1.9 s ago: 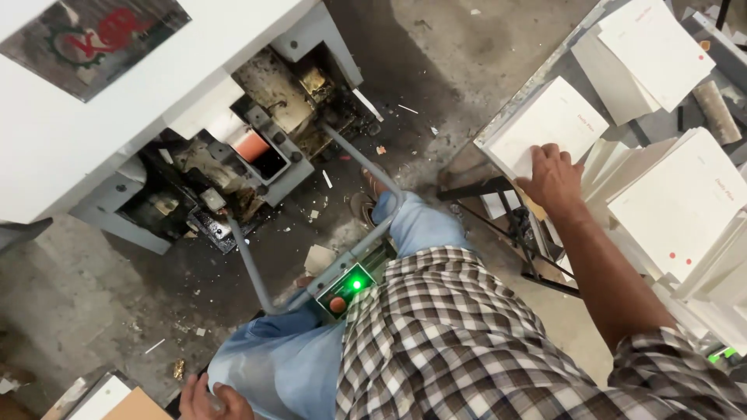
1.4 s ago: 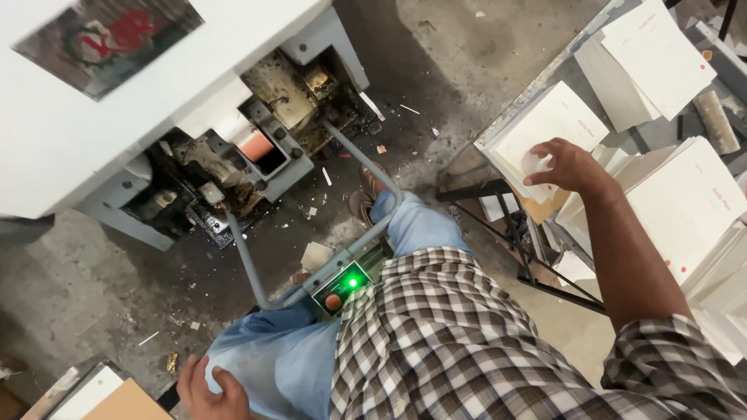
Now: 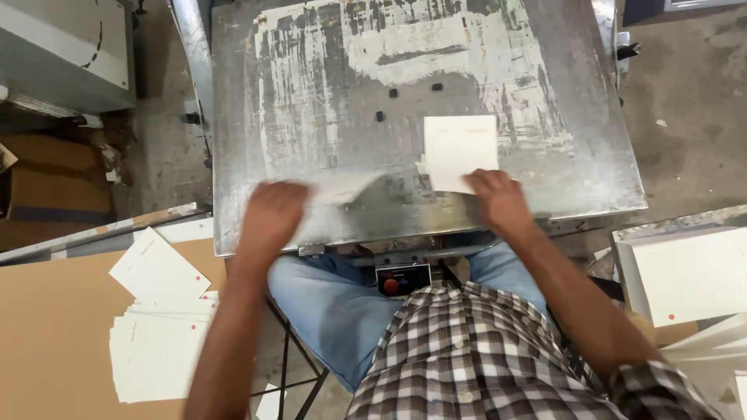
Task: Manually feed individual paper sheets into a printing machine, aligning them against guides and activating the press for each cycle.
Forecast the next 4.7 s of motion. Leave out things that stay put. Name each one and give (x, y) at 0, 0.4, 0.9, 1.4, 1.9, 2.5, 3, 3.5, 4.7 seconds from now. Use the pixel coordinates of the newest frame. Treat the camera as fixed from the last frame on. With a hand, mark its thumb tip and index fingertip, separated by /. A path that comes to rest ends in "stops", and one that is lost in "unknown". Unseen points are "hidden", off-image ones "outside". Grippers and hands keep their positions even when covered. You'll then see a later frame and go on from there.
white printed paper sheet: (341, 187) (97, 332) (158, 358) (165, 341) stops
white printed paper sheet: (461, 153) (418, 137) (416, 139) (415, 141) (437, 81) hidden hidden hidden (120, 256)
white printed paper sheet: (694, 275) (694, 275) (694, 275) (694, 275) (694, 275) (694, 275) (702, 286) (711, 294) (435, 148)
left hand: (294, 205)/(301, 192) (112, 400)/(112, 392) (198, 363)/(194, 360) (250, 362)/(240, 352) (253, 339)/(250, 328) (265, 287)/(264, 280) (269, 295)/(270, 283) (372, 220)/(379, 206) (82, 311)/(89, 305)
right hand: (484, 200)/(472, 175) (444, 183)/(427, 163) (442, 179)/(427, 165) (424, 192)/(423, 159) (432, 127)/(444, 98) (629, 301)/(683, 285) (645, 313)/(667, 292) (666, 323)/(670, 303) (460, 193)/(444, 174)

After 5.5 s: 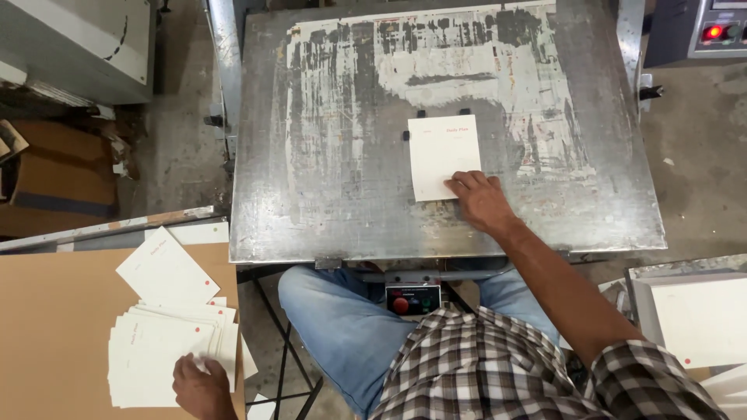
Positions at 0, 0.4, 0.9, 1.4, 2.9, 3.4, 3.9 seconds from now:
white printed paper sheet: (445, 157) (443, 161) (458, 139) hidden (460, 118) (449, 169) (75, 266)
white printed paper sheet: (703, 323) (703, 323) (703, 323) (703, 323) outside (670, 203) (459, 171)
left hand: (205, 362)/(193, 358) (260, 362)/(250, 352) (273, 340)/(268, 326) (267, 291)/(266, 282) (451, 186)/(451, 173) (429, 204)/(432, 197) (74, 337)/(85, 338)
right hand: (465, 201)/(451, 181) (437, 198)/(447, 165) (444, 151)/(456, 131) (606, 281)/(629, 263) (719, 359)/(719, 352) (665, 255)/(668, 241) (478, 217)/(461, 198)

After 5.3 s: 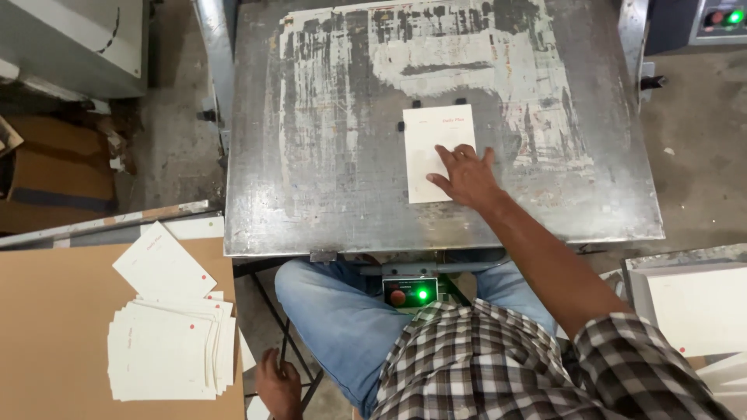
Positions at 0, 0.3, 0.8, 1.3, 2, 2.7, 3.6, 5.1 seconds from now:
white printed paper sheet: (440, 153) (457, 77) hidden hidden (495, 23) (452, 144) (149, 353) (187, 351)
white printed paper sheet: (700, 313) (700, 313) (700, 313) (716, 308) (720, 307) outside (440, 151) hidden
left hand: (281, 361)/(275, 350) (267, 344)/(264, 332) unknown
right hand: (431, 177)/(442, 148) (449, 99)/(464, 68) (607, 274)/(634, 260) (653, 328)/(682, 311) (662, 329)/(683, 312) outside/(741, 265) (463, 193)/(448, 175) (517, 164)/(529, 141)

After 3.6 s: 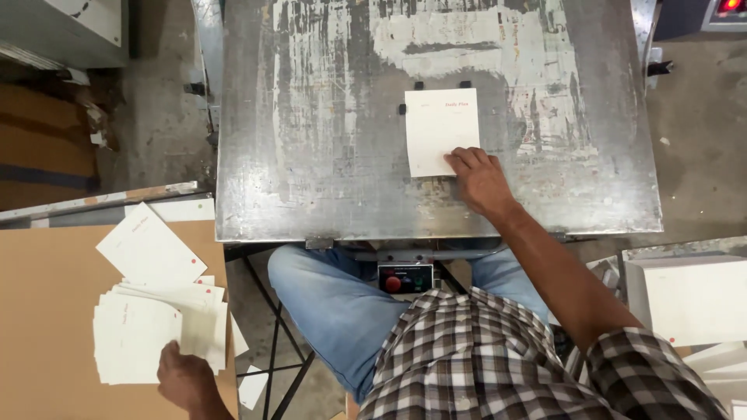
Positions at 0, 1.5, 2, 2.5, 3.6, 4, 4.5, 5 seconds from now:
white printed paper sheet: (138, 338) (177, 339) (177, 339) (177, 339) (177, 339) (177, 339) (177, 339) hidden
white printed paper sheet: (442, 132) hidden hidden hidden (474, 129) (462, 135) (116, 324) (155, 345)
white printed paper sheet: (698, 301) (698, 301) (698, 301) (703, 299) (744, 296) (669, 140) (463, 138) (449, 135)
right hand: (464, 178)/(450, 158) (524, 150)/(539, 126) (647, 313)/(703, 299) (656, 322)/(679, 303) (718, 327)/(705, 320) (662, 219)/(652, 204) (485, 187)/(470, 164) (474, 178)/(459, 160)

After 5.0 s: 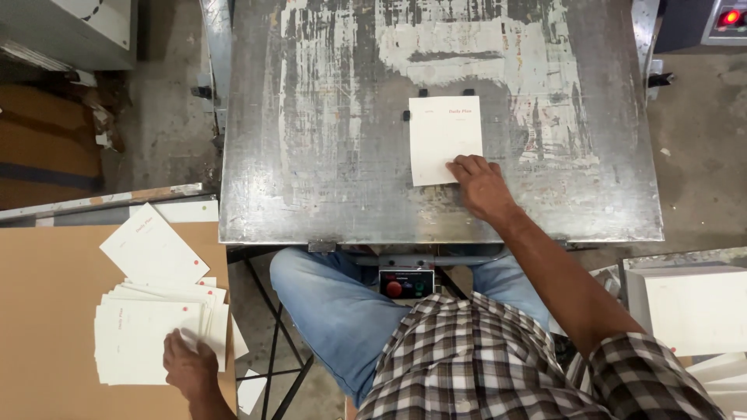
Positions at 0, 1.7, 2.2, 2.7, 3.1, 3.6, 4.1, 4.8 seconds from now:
white printed paper sheet: (445, 140) hidden hidden (507, 73) (458, 140) (304, 156) (137, 337) (155, 340)
white printed paper sheet: (698, 313) (698, 313) (716, 318) (721, 319) outside (500, 165) (450, 143) (451, 146)
right hand: (468, 183)/(453, 165) (649, 326)/(689, 313) (658, 335)/(678, 316) (685, 345)/(681, 333) outside (521, 207)/(512, 185) (471, 188)/(457, 169) (458, 197)/(455, 168)

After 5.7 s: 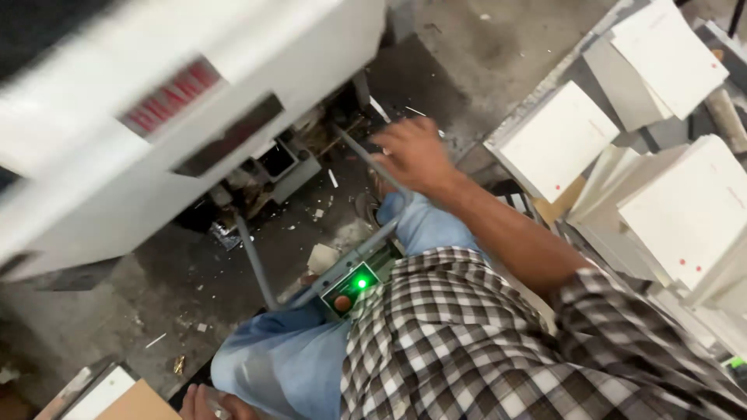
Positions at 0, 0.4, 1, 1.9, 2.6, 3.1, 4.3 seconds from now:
white printed paper sheet: hidden hidden hidden (267, 171) (40, 411) outside outside
white printed paper sheet: (558, 141) (558, 141) (557, 141) (603, 97) (299, 171) (273, 174) (242, 143)
left hand: (216, 391)/(199, 388) (237, 370)/(224, 360) (238, 365)/(227, 353) (314, 210)/(294, 192) outside outside outside
right hand: (376, 162)/(374, 142) (521, 189)/(547, 150) (536, 188)/(542, 160) (591, 143)/(586, 140) (340, 207)/(313, 192) (313, 198)/(289, 193) (256, 181)/(248, 146)

